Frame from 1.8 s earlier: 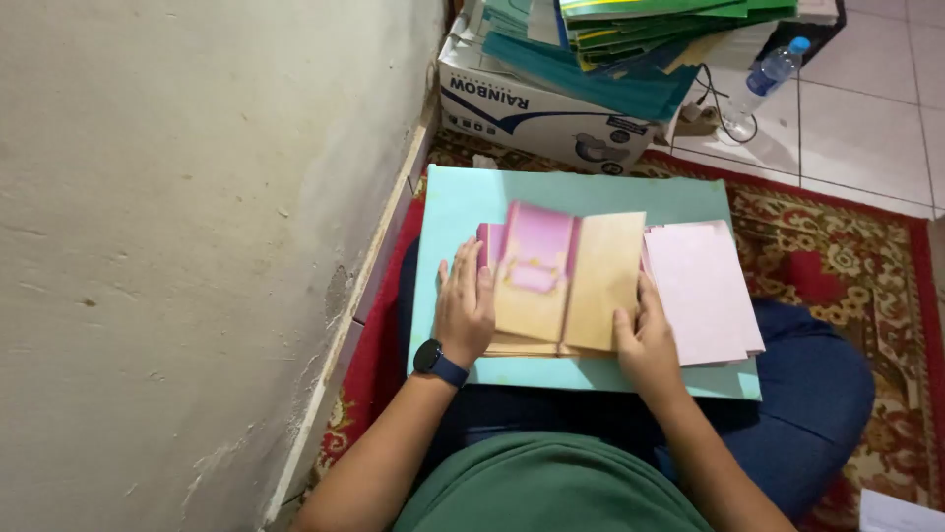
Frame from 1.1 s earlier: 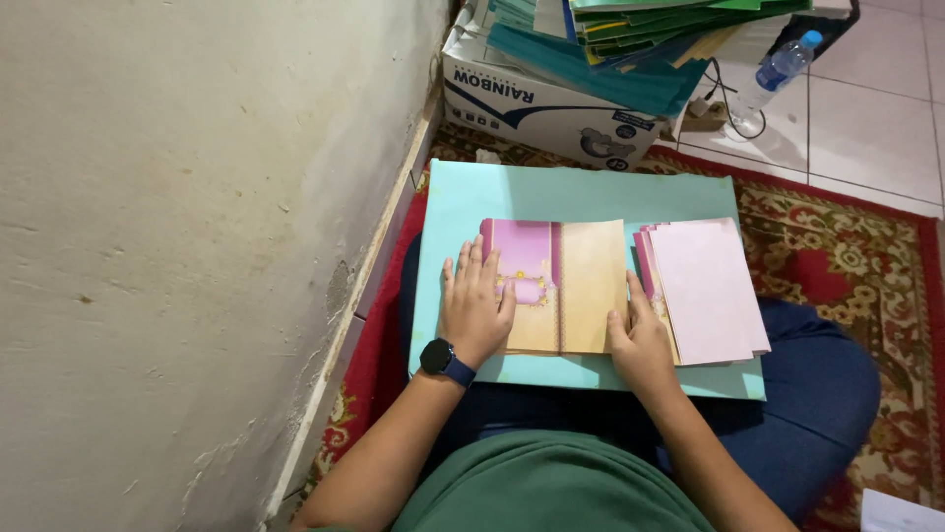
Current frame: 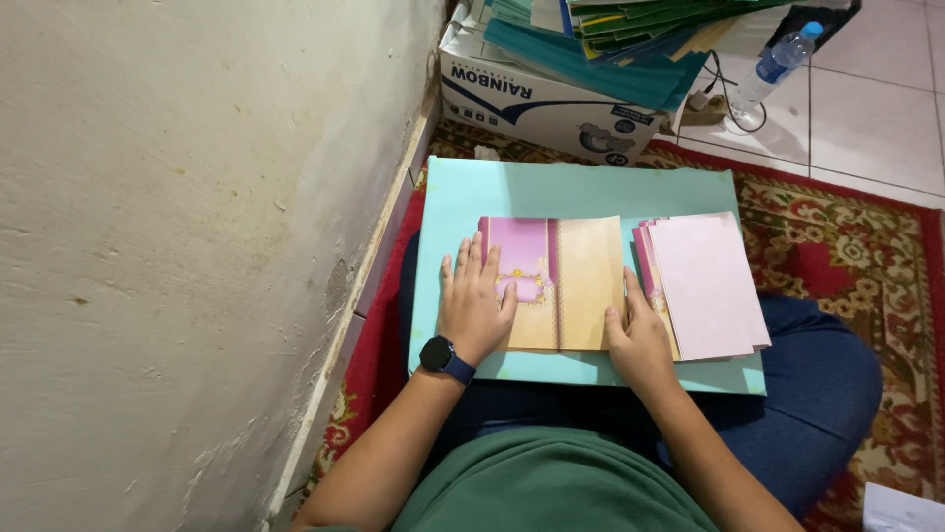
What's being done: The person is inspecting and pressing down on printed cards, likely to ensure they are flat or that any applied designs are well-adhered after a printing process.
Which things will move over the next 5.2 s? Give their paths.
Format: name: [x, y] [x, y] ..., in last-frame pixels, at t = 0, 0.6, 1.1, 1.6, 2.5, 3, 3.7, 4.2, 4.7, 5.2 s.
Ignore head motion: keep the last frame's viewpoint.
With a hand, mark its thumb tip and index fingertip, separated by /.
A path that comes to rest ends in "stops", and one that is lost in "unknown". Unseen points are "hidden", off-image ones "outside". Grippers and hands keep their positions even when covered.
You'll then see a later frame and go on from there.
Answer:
left hand: [512, 285]/[497, 248] [539, 296]/[495, 246] [539, 297]/[495, 248] [548, 272]/[556, 233] [547, 268]/[549, 236] [565, 283]/[560, 242] [557, 305]/[555, 259] [558, 299]/[550, 253] [573, 286]/[562, 243] [571, 264]/[564, 222]
right hand: [611, 311]/[622, 264] [606, 320]/[610, 287] [570, 287]/[574, 249] [574, 300]/[584, 265] [571, 292]/[578, 255] [579, 291]/[586, 254] [557, 255]/[561, 213] [580, 306]/[585, 264] stops

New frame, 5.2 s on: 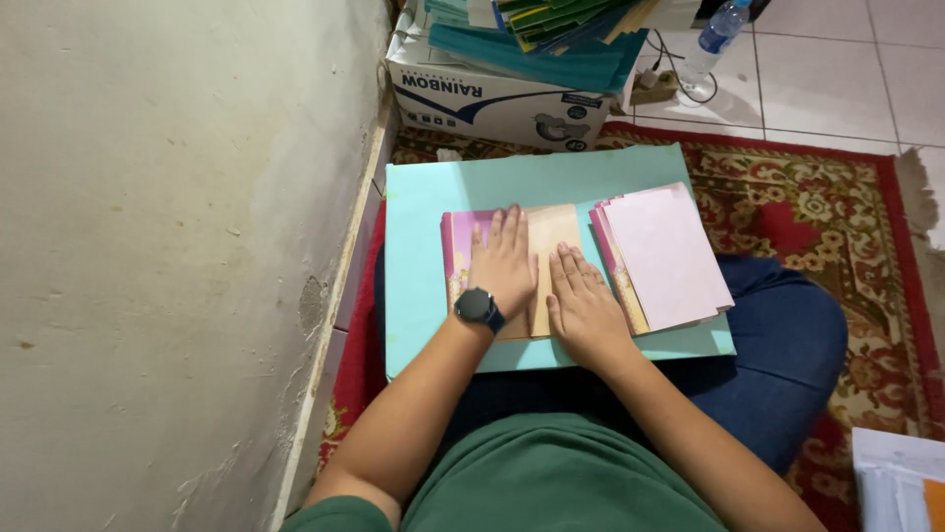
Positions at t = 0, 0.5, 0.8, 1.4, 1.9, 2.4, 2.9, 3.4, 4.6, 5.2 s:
pink and gold folding card: [664, 257] [664, 257] [664, 257] [658, 260] [565, 243] [523, 273] stops
left hand: [535, 256]/[523, 216] [532, 311]/[530, 266] [528, 313]/[527, 269] [527, 312]/[525, 271] [452, 274]/[454, 240] [477, 287]/[451, 254] [488, 297]/[456, 258] [496, 301]/[456, 258] [540, 292]/[533, 252] [521, 299]/[514, 256]
right hand: [549, 297]/[551, 254] [547, 295]/[551, 252] [633, 295]/[669, 252] [681, 280]/[693, 284] [650, 277]/[642, 256] [597, 292]/[605, 246] [598, 289]/[602, 247] [578, 301]/[585, 255] [545, 280]/[543, 246] [543, 286]/[540, 246]

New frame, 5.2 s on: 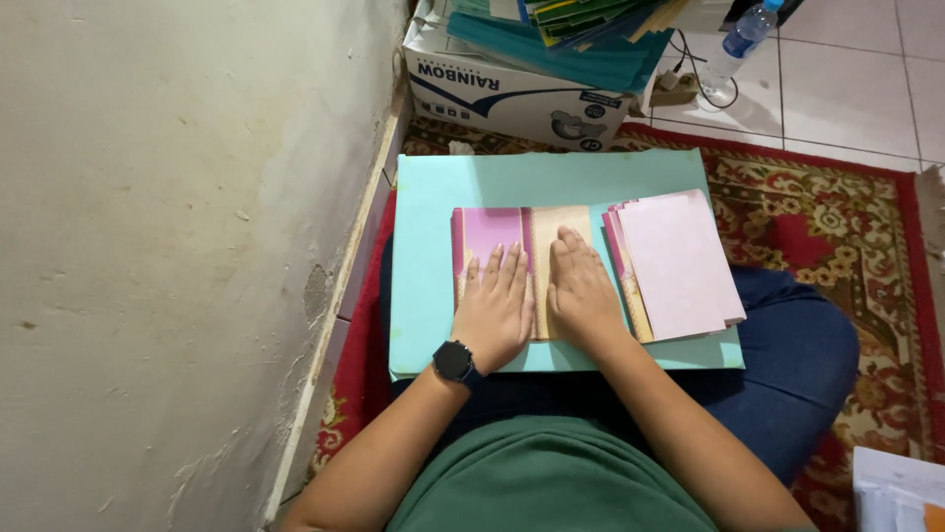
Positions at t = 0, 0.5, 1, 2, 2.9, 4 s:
left hand: [532, 298]/[527, 254] [529, 306]/[527, 259] [542, 245]/[537, 206] [547, 236]/[542, 196] [530, 314]/[528, 268] [539, 276]/[540, 236]
right hand: [554, 286]/[554, 245] [539, 270]/[530, 223] [552, 299]/[548, 251] [562, 306]/[553, 257] [533, 263]/[529, 220] [625, 315]/[683, 267]

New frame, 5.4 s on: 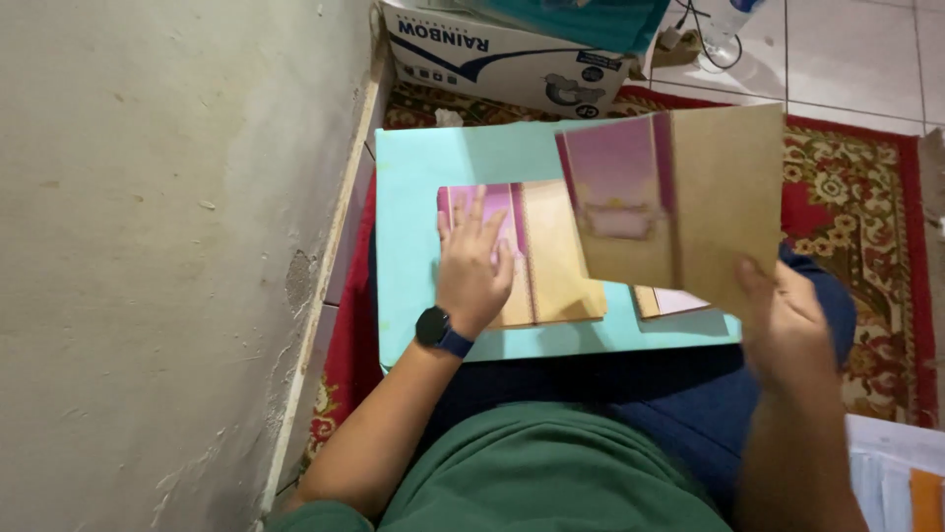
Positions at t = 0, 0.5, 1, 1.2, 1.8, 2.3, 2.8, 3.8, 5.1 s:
pink and gold folding card: [672, 202] [540, 245] [530, 251] [528, 249] [522, 254] [525, 253] [524, 254] [529, 250] [527, 246]
left hand: [503, 248]/[505, 212] [477, 256]/[450, 218] [492, 274]/[470, 229] [497, 273]/[468, 229] [502, 276]/[465, 230] [505, 276]/[467, 233] [506, 275]/[467, 234] [534, 241]/[528, 197] [529, 259]/[522, 214]
right hand: [748, 267]/[729, 254] [590, 279]/[601, 239] [575, 280]/[600, 228] [575, 279]/[602, 225] [524, 262]/[509, 225] [523, 253]/[516, 206] [536, 263]/[522, 216] [544, 250]/[539, 197] [533, 256]/[524, 209]

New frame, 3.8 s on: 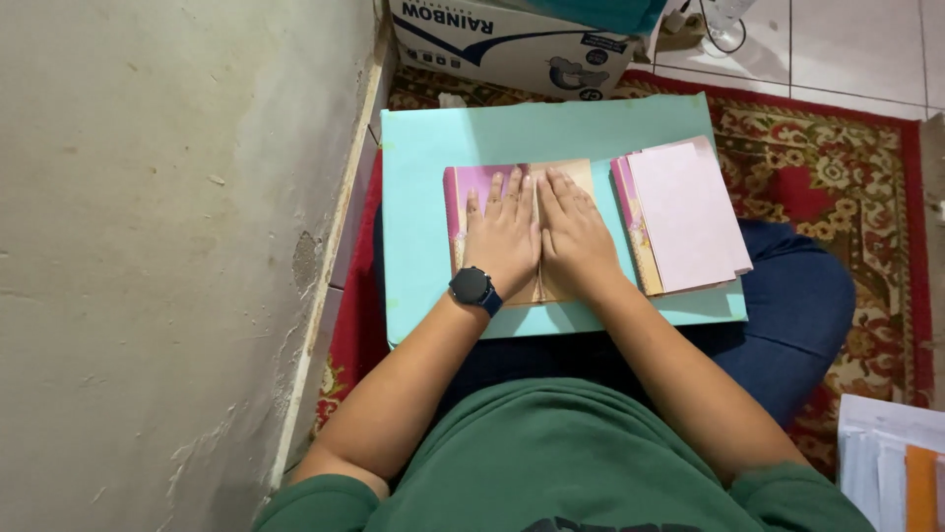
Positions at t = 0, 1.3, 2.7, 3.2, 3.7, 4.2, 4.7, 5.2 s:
pink and gold folding card: [684, 216] [684, 216] [684, 216] [684, 216] [684, 216] [684, 216] [690, 215] [629, 169]
left hand: [536, 223]/[529, 179] [530, 240]/[524, 196] [540, 215]/[535, 170] [548, 268]/[547, 222] [549, 251]/[541, 208] [546, 274]/[548, 226] [540, 262]/[541, 233] [456, 227]/[456, 198]
right hand: [545, 231]/[541, 178] [535, 238]/[526, 190] [556, 241]/[554, 193] [554, 240]/[554, 194] [555, 243]/[555, 196] [647, 246]/[688, 189] [696, 237]/[697, 215] [680, 221]/[673, 211]

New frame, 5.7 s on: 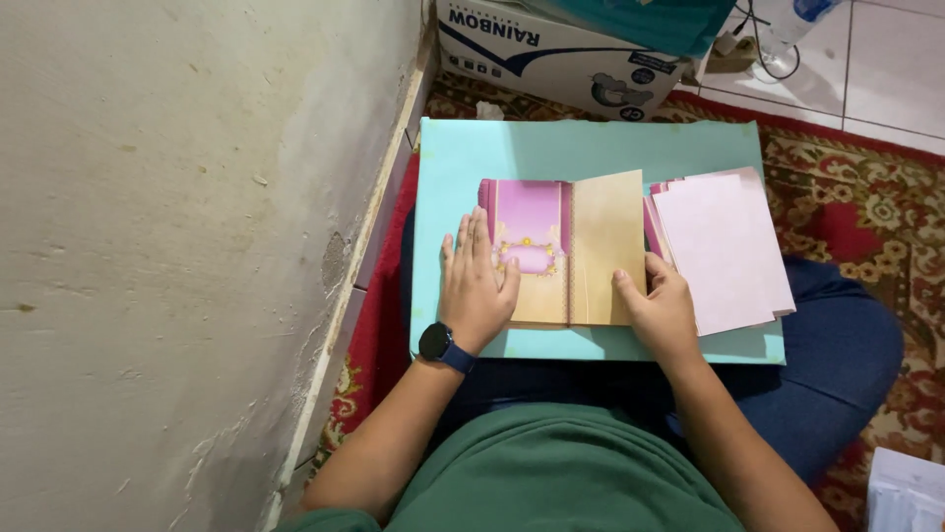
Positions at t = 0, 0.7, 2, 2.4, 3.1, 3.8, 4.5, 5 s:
left hand: [511, 260]/[485, 213] [525, 270]/[500, 223] [533, 279]/[498, 227] [566, 287]/[561, 243] [552, 283]/[546, 235] [555, 280]/[552, 231] [571, 288]/[565, 239] [563, 305]/[559, 264]
right hand: [621, 274]/[625, 257] [621, 275]/[623, 257] [567, 269]/[578, 226] [578, 276]/[582, 229] [572, 273]/[577, 225] [577, 271]/[580, 226] [579, 276]/[582, 229] [565, 243]/[556, 195]

